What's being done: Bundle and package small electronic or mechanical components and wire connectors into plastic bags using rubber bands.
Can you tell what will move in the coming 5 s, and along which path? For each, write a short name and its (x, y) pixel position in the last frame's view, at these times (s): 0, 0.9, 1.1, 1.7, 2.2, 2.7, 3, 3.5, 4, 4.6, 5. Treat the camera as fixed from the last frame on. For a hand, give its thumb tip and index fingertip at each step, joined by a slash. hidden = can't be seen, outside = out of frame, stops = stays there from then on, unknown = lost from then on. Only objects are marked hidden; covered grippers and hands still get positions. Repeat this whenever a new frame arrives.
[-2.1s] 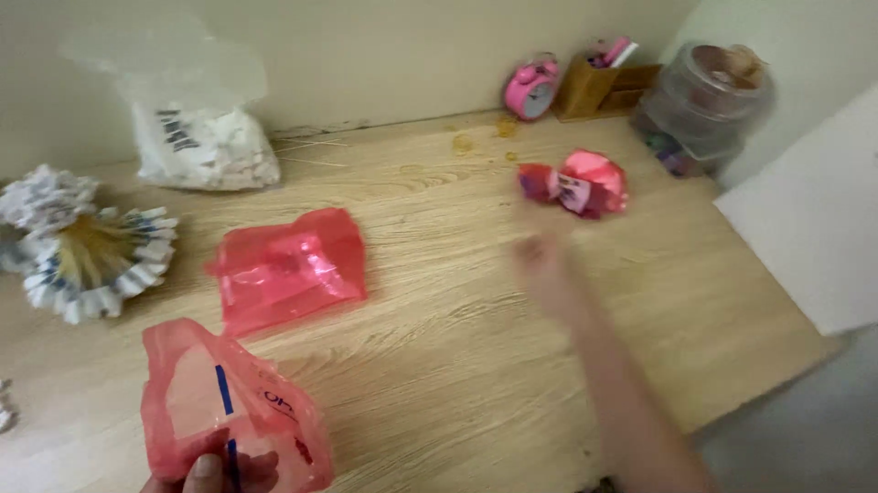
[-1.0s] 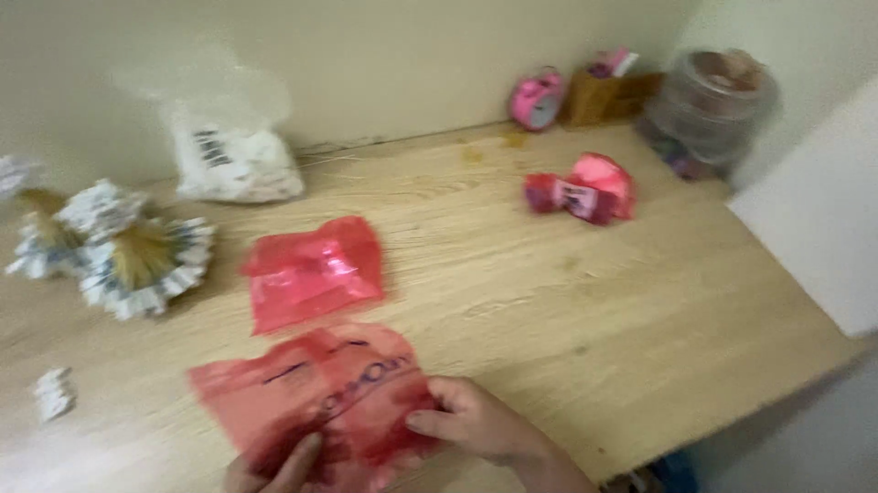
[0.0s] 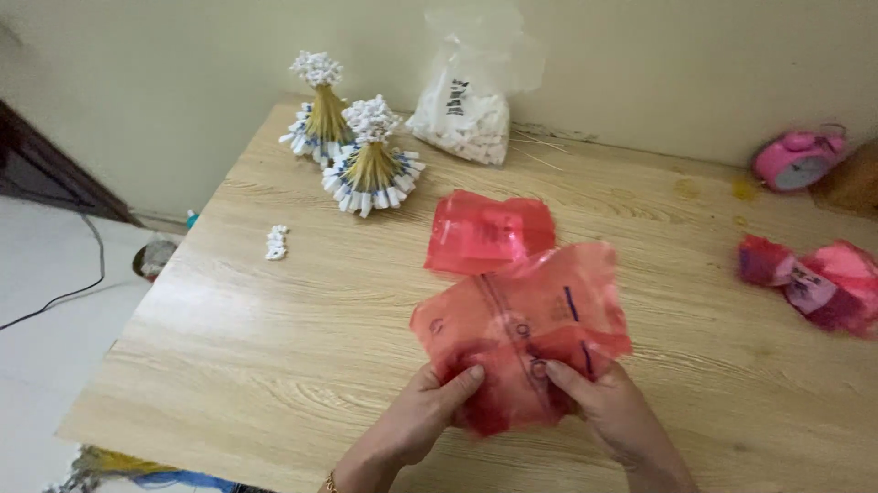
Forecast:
red plastic bag with blue printed logo: (521, 336) (524, 356) (523, 346) (534, 321) (560, 340) (512, 347) (456, 370) (531, 336) (513, 326) (511, 358) (510, 337)
left hand: (475, 368)/(491, 357) (479, 375)/(486, 349) (518, 421)/(491, 314) (471, 345)/(484, 336) (503, 364)/(509, 341) (498, 358)/(498, 335) (480, 358)/(491, 340) (504, 364)/(488, 296) (494, 336)/(494, 329) (491, 337)/(499, 331) (481, 322)/(496, 322)
right hand: (553, 363)/(541, 345) (587, 340)/(559, 336) (585, 345)/(555, 329) (549, 380)/(549, 322) (556, 343)/(545, 322) (519, 351)/(515, 325) (489, 382)/(494, 331) (545, 366)/(520, 365) (548, 347)/(529, 330) (549, 343)/(536, 341) (550, 346)/(538, 332)

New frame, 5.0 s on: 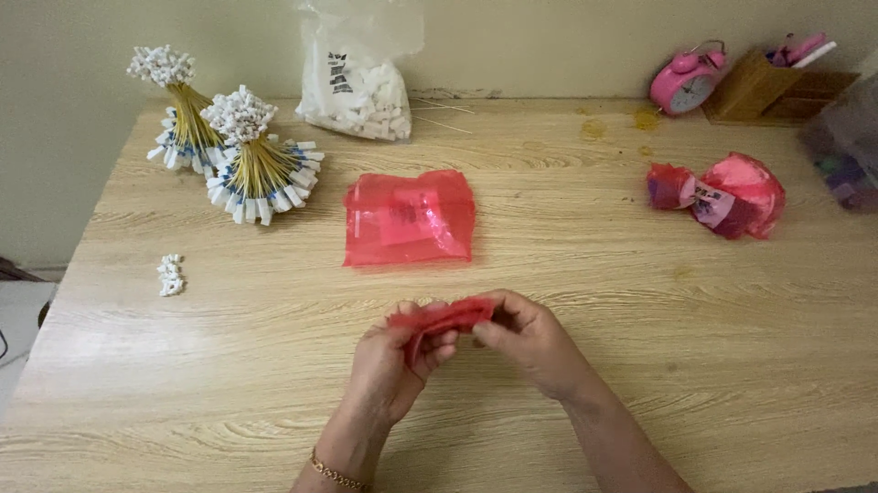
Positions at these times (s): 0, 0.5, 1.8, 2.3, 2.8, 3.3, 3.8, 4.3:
red plastic bag with blue printed logo: (442, 323) (467, 339) (477, 296) (497, 310) (471, 311) (488, 328) (498, 352) (464, 306)
thin yellow rubber band: (682, 273) (682, 273) (678, 272) (625, 279) (534, 293) (547, 287) (496, 294) (450, 301)
left hand: (411, 314)/(427, 310) (434, 326)/(442, 321) (462, 301)/(466, 289) (481, 304)/(492, 296) (459, 305)/(467, 298) (464, 319)/(477, 307) (479, 341)/(493, 336) (451, 295)/(447, 276)
right hand: (480, 324)/(468, 312) (492, 325)/(472, 310) (673, 267)/(690, 273) (518, 286)/(508, 290) (559, 279)/(542, 293) (569, 283)/(517, 265) (572, 291)/(490, 302) (541, 385)/(521, 378)

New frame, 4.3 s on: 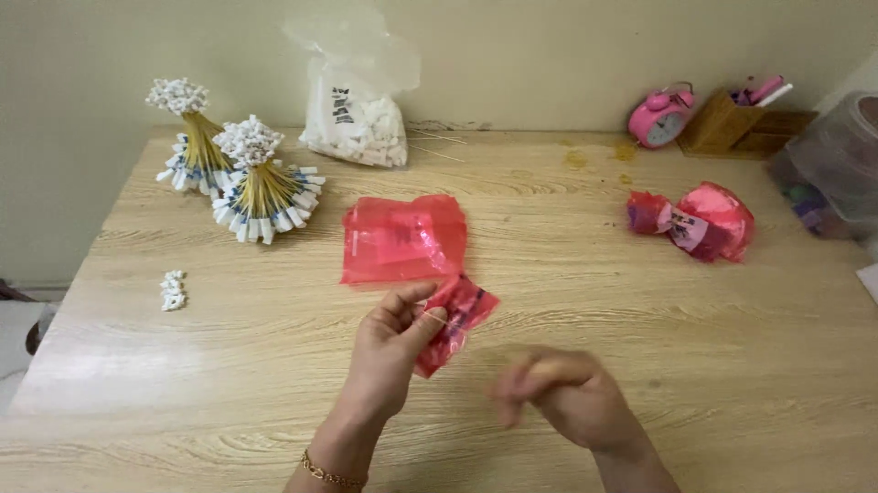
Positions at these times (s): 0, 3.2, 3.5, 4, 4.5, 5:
red plastic bag with blue printed logo: (453, 323) hidden (451, 358) (498, 298) (501, 282) (501, 282)
red plastic bag of small white parts: (719, 211) (719, 211) (719, 211) (719, 211) (686, 207) (573, 269)
banded pink bag of purple parts: (679, 226) (679, 226) (679, 226) (679, 226) (655, 209) (516, 272)
clear bag of white connectors: (354, 112) (370, 110) (376, 115) stops
thin yellow rubber band: (439, 318) hidden hidden (491, 299) (501, 282) (501, 282)
right hand: (525, 396)/(506, 390) (379, 85)/(390, 47) (556, 207)/(570, 181) (745, 256)/(772, 238) (662, 231)/(688, 199) (547, 311)/(578, 273)

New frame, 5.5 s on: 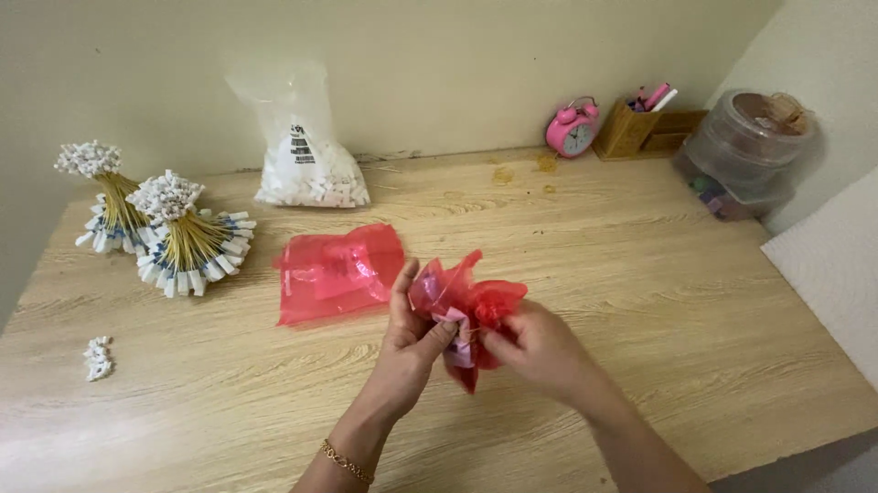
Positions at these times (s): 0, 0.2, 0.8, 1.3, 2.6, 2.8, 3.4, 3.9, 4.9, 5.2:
red plastic bag of small white parts: (490, 318) (491, 301) (533, 418) (498, 349) (412, 419) (402, 458) (391, 473) (342, 371) (270, 368) (259, 381)
banded pink bag of purple parts: (444, 308) (450, 291) (465, 206) (517, 264) stops
thin yellow rubber band: hidden hidden (527, 415) hidden (420, 364) (444, 355) hidden hidden (479, 250) (479, 250)
left hand: (455, 324)/(415, 262) (472, 325)/(401, 250) (474, 222)/(433, 163) (498, 306)/(490, 275) (382, 389)/(387, 356) (385, 430)/(407, 386) (359, 427)/(383, 415) (309, 381)/(306, 352) (149, 368)/(175, 362) (122, 389)/(128, 384)
right hand: (482, 338)/(485, 327) (489, 318)/(489, 317) (533, 424)/(520, 422) (517, 327)/(500, 327) (443, 354)/(430, 358) (433, 347)/(428, 354) (443, 291)/(442, 301) (438, 263)/(442, 252) (286, 361)/(297, 350) (235, 381)/(237, 383)

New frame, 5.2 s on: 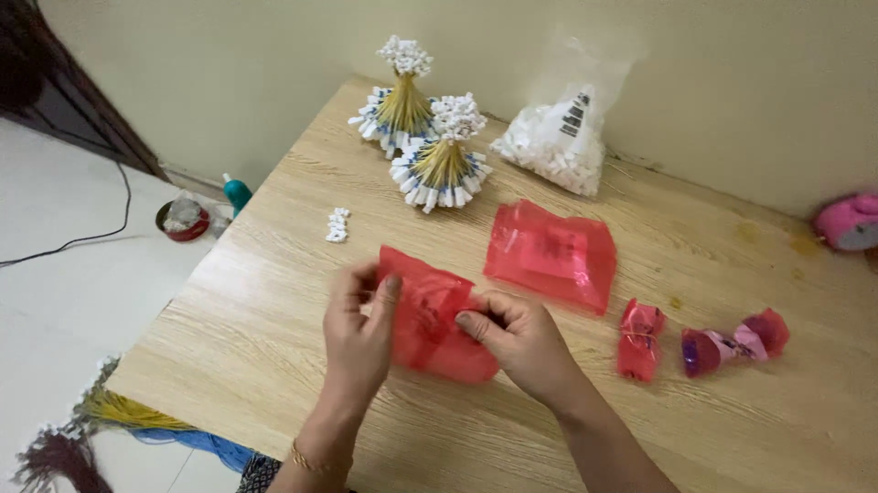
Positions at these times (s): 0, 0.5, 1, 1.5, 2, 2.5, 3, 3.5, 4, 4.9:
red plastic bag of small white parts: (436, 318) (378, 320) (269, 298) (273, 272) (333, 268) (375, 257) (362, 267) (362, 258) (369, 261) (359, 266)
pile of small white components: (338, 225) (338, 225) (338, 225) (338, 225) (338, 225) (338, 225) (338, 225) (429, 293) (421, 309) (424, 306)
left hand: (394, 280)/(394, 277) (378, 334)/(368, 319) (250, 308)/(235, 296) (269, 279)/(260, 279) (334, 282)/(335, 259) (379, 298)/(377, 258) (345, 292)/(360, 273) (367, 289)/(361, 258) (381, 293)/(373, 257) (378, 293)/(359, 254)
right hand: (460, 319)/(453, 319) (387, 312)/(372, 318) (329, 227)/(330, 218) (328, 244)/(325, 231) (401, 290)/(399, 277) (395, 275)/(402, 264) (396, 263)/(396, 257) (444, 317)/(406, 280) (425, 300)/(427, 293) (442, 246)/(434, 237)

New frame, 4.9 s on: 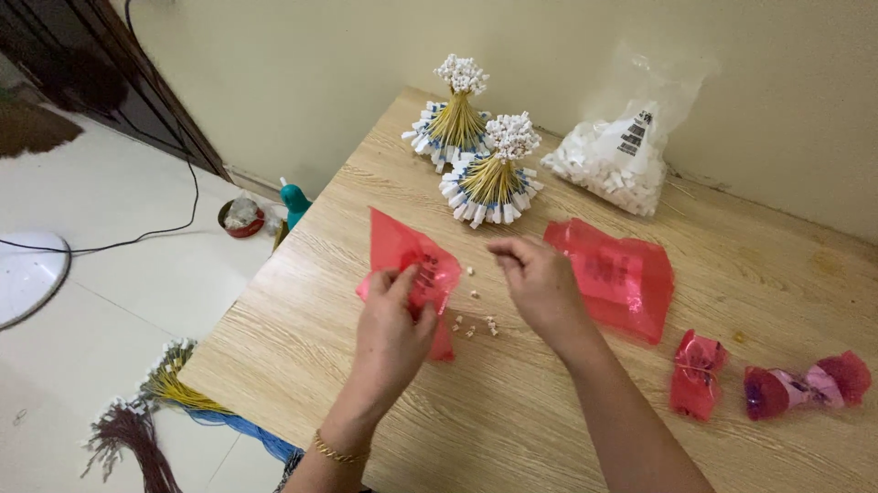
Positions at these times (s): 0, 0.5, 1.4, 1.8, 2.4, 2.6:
red plastic bag of small white parts: (413, 277) (383, 282) (402, 304) (405, 304) (424, 300) (439, 288)
left hand: (429, 305)/(414, 265) (394, 312)/(379, 272) (403, 345)/(402, 298) (407, 343)/(404, 299) (432, 341)/(425, 300) (454, 330)/(446, 288)
right hand: (495, 261)/(487, 252) (456, 284)/(476, 254) (431, 313)/(433, 279) (488, 317)/(484, 307) (473, 332)/(471, 323) (494, 314)/(495, 313)

